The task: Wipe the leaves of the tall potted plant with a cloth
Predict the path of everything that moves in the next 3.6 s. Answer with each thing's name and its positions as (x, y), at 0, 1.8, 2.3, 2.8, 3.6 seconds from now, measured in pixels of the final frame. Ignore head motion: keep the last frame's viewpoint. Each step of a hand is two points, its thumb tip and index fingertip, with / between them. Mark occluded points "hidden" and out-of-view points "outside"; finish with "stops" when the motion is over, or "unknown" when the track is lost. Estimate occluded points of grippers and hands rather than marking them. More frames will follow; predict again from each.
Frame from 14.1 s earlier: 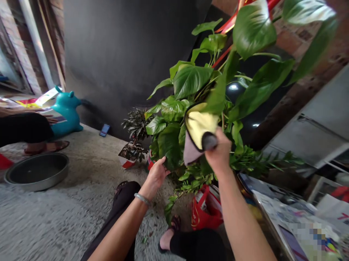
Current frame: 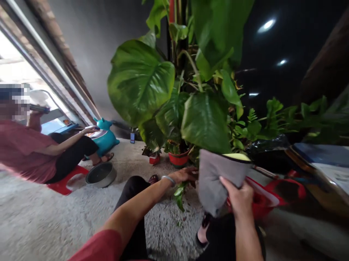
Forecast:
yellow and grey cloth: (221, 178) (164, 186) (158, 131) (183, 122) (158, 171)
right hand: (220, 177)/(223, 179) (170, 190)/(175, 185) (158, 144)/(166, 133) (172, 137)/(188, 125) (163, 166)/(170, 155)

